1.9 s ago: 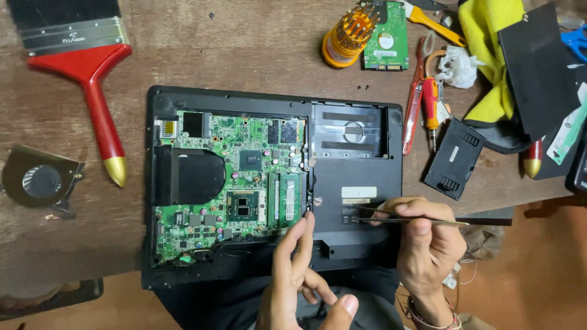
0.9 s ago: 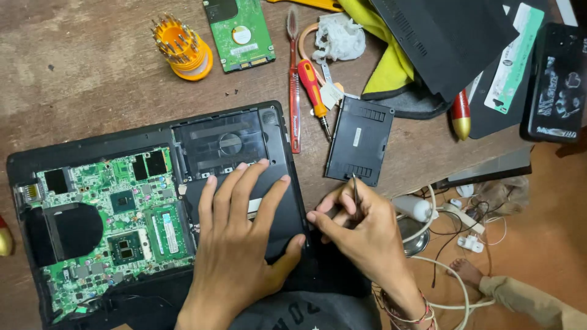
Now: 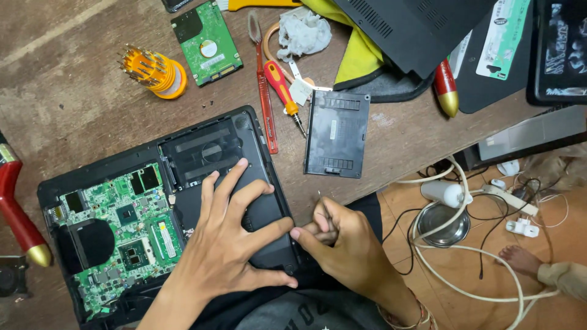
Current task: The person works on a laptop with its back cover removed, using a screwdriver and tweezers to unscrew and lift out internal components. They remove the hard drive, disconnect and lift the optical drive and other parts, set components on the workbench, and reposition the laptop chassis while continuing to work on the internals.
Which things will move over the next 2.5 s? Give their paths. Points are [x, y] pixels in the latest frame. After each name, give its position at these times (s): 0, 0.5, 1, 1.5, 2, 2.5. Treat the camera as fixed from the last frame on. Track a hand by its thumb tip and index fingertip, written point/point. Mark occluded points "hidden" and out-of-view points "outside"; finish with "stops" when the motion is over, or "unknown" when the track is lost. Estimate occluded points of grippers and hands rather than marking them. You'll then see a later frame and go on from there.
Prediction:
open black laptop with exposed green motherboard: [172, 218] [168, 219] [166, 219] [167, 219] [135, 250] [39, 319]
metal tweezers: [327, 212] [333, 213] [333, 214] [342, 223] [326, 279] outside
left hand: [300, 284]/[289, 226] [300, 284]/[284, 212] [296, 286]/[288, 222] [287, 284]/[249, 182] outside/[150, 239] outside
right hand: [294, 233]/[328, 234] [294, 236]/[331, 231] [296, 241]/[330, 233] [302, 243]/[339, 237] [267, 306]/[327, 297] outside

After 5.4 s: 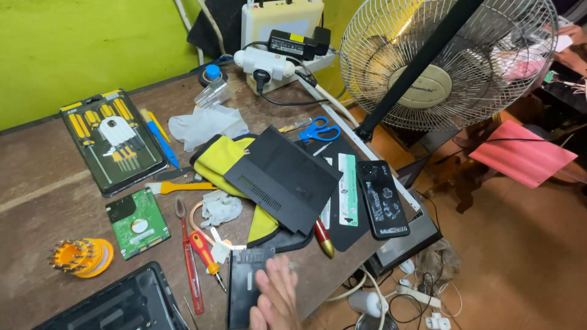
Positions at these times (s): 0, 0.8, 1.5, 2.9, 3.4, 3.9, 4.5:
left hand: [246, 293]/[266, 261] [278, 227]/[272, 206] [247, 225]/[244, 196] [205, 225]/[205, 193] unknown
right hand: [262, 315]/[260, 298] [297, 224]/[290, 205] [284, 227]/[273, 219] [202, 226]/[200, 222] [211, 254]/[214, 223] outside outside

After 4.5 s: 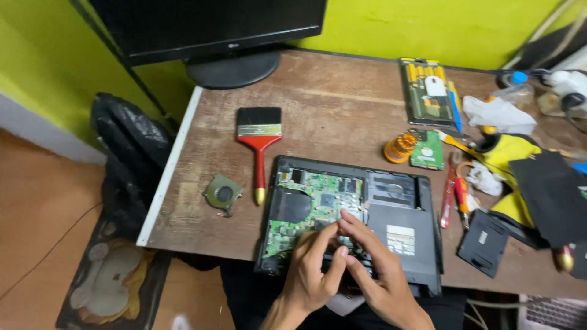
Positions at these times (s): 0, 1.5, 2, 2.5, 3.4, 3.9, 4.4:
large black vented cover panel with silver underside: [552, 197] [552, 197] [552, 197] [550, 195] [563, 204] [562, 214] [539, 216]
left hand: [342, 250]/[342, 225] [488, 259]/[492, 243] [491, 260]/[495, 244] [484, 258]/[488, 243] [532, 227]/[536, 201] [513, 217]/[533, 195] [520, 202]/[523, 211]
right hand: [349, 256]/[340, 224] [500, 265]/[498, 249] [504, 260]/[497, 249] [560, 242]/[571, 233] outside outside outside

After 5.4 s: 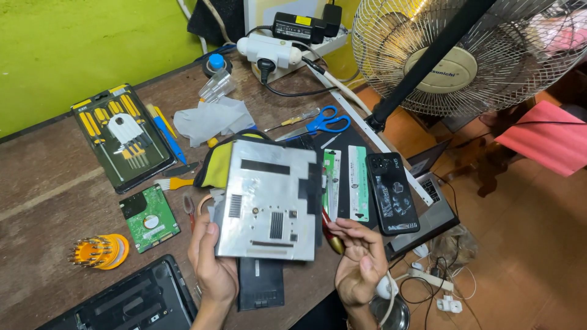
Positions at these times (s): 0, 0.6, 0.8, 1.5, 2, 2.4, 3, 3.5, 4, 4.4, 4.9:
large black vented cover panel with silver underside: [271, 202] [300, 213] [299, 210] [309, 204] stops
yellow and gray microfiber cloth: [220, 163] [220, 163] [220, 163] [291, 196] [302, 206] [302, 212] [306, 216] [302, 214] [279, 225] [278, 238] [278, 238]
left hand: [213, 225]/[224, 220] [265, 225]/[247, 197] [256, 203]/[244, 178] [321, 250]/[328, 240] [330, 253]/[336, 244] [295, 186]/[281, 149] [301, 195]/[281, 157] [292, 212]/[285, 179] [292, 277]/[294, 258] [209, 321]/[214, 304] [156, 327]/outside
right hand: [362, 255]/[349, 232] [330, 241]/[319, 233] [326, 238]/[316, 232] [345, 237]/[336, 232] [343, 239]/[347, 217] [318, 233]/[317, 222] [327, 235]/[321, 225] [329, 244]/[324, 225] [317, 251]/[320, 231] [301, 294]/[322, 292] outside

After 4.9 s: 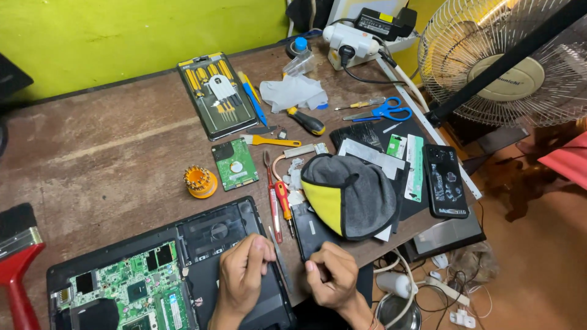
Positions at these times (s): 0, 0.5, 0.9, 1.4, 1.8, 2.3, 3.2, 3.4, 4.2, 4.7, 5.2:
metal tweezers: [281, 259] [281, 259] [280, 262] [276, 265] [284, 265] [303, 248] [305, 242] stops
left hand: [259, 241]/[271, 264] [274, 242]/[273, 233] [280, 241]/[273, 226] [269, 248]/[257, 234] [273, 244]/[262, 229] [296, 228]/[282, 215] [279, 218]/[272, 207] [277, 218]/[271, 207] [274, 216]/[267, 208] [272, 214]/[267, 212] [269, 213]/[260, 212]
right hand: [308, 263]/[313, 271] [302, 258]/[306, 266] [302, 257]/[306, 265] [300, 260]/[303, 268] [298, 265]/[302, 268] [300, 267]/[313, 274] [310, 254]/[308, 264] [310, 255]/[307, 264] [312, 255]/[307, 265] [311, 254]/[306, 265] [311, 255]/[302, 259]

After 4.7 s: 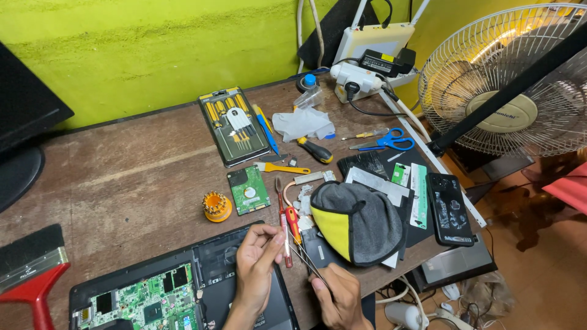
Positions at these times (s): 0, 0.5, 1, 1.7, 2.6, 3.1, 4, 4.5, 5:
metal tweezers: [311, 266] [309, 264] [313, 264] [311, 261] [312, 319] outside outside outside outside
left hand: [282, 237]/[277, 235] [279, 237]/[271, 235] [280, 235]/[279, 227] [285, 238]/[285, 243] [283, 307]/[292, 301] outside outside outside outside
right hand: [320, 278]/[315, 288] [320, 278]/[311, 282] [325, 279]/[314, 281] [325, 280]/[314, 280] outside outside outside outside [316, 329]/[308, 328]

